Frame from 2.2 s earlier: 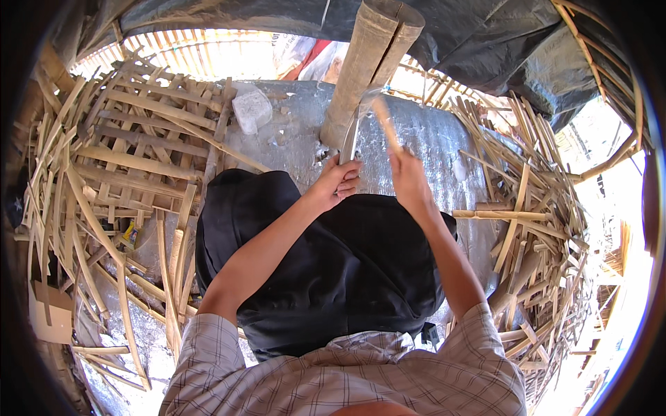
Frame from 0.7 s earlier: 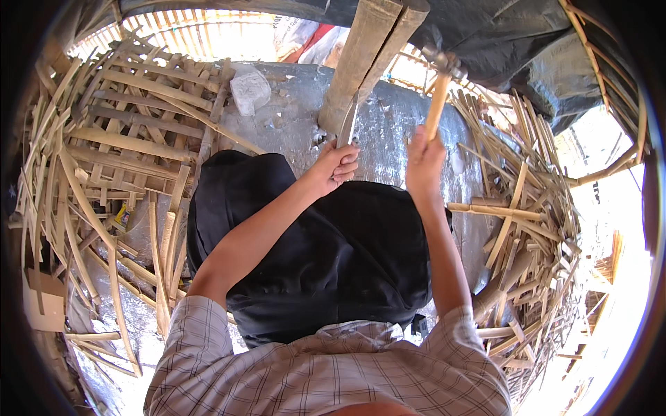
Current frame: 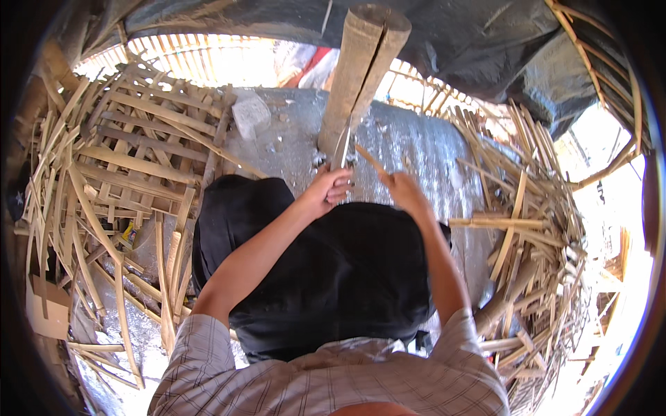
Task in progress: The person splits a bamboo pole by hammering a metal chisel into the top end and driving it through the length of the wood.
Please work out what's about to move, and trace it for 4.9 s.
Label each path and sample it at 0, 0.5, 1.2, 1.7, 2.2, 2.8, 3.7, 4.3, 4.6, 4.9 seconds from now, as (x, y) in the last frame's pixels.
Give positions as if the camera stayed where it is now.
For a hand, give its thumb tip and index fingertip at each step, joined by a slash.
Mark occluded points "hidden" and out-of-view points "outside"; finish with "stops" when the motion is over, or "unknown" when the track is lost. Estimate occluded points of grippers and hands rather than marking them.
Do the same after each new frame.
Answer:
wooden-handled hammer: (370, 161) (359, 172) (381, 143) (389, 145) (414, 150) (357, 146) (389, 136) (417, 145) (381, 133) (363, 141)
metal chisel blade: (340, 152) (333, 152) (325, 151) (332, 154) (334, 157) (333, 152) stops
thick bamboo pole: (358, 79) (365, 72) (358, 86) (361, 99) (350, 100) (349, 89) (344, 93) stops
left hand: (348, 172)/(341, 173) (335, 170)/(334, 175) (328, 169)/(324, 174) (340, 175)/(336, 177) (347, 175)/(343, 175) (346, 174)/(342, 173) stops
right hand: (379, 175)/(389, 185) (358, 187)/(362, 192) (384, 173)/(386, 181) (385, 177)/(385, 187) (393, 170)/(392, 183) (365, 172)/(372, 179) (385, 166)/(387, 173) (383, 163)/(387, 168) (374, 163)/(379, 173) (366, 165)/(373, 175)

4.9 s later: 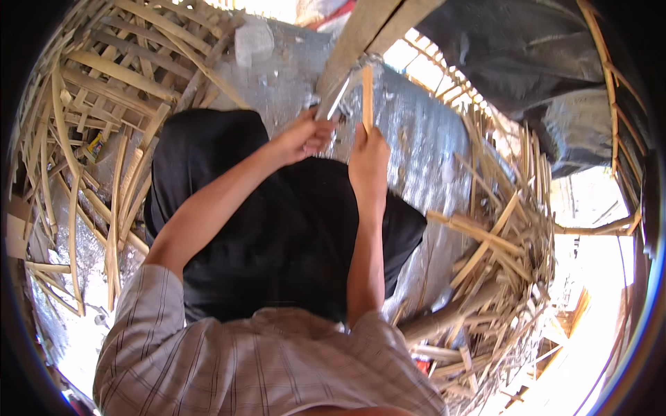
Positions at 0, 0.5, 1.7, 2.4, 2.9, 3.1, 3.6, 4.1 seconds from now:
wooden-handled hammer: (367, 99) (386, 97) (354, 99) (396, 97) (390, 99) (416, 105) (413, 117) (382, 105)
metal chisel blade: (332, 100) (331, 100) (328, 103) (329, 104) (330, 106) (332, 105) (341, 110) (334, 106)
thick bamboo pole: (366, 36) (364, 38) (358, 44) (361, 39) (362, 40) (363, 42) (372, 54) (353, 45)
left hand: (337, 127)/(331, 122) (335, 127)/(330, 122) (335, 130)/(329, 125) (336, 133)/(326, 132) (336, 133)/(325, 134) (338, 133)/(328, 134) (348, 140)/(338, 135) (342, 136)/(330, 136)
right hand: (363, 125)/(366, 137) (376, 121)/(377, 136) (352, 129)/(356, 139) (392, 131)/(387, 150) (383, 130)/(386, 144) (391, 118)/(392, 130) (391, 131)/(398, 140) (381, 132)/(385, 139)

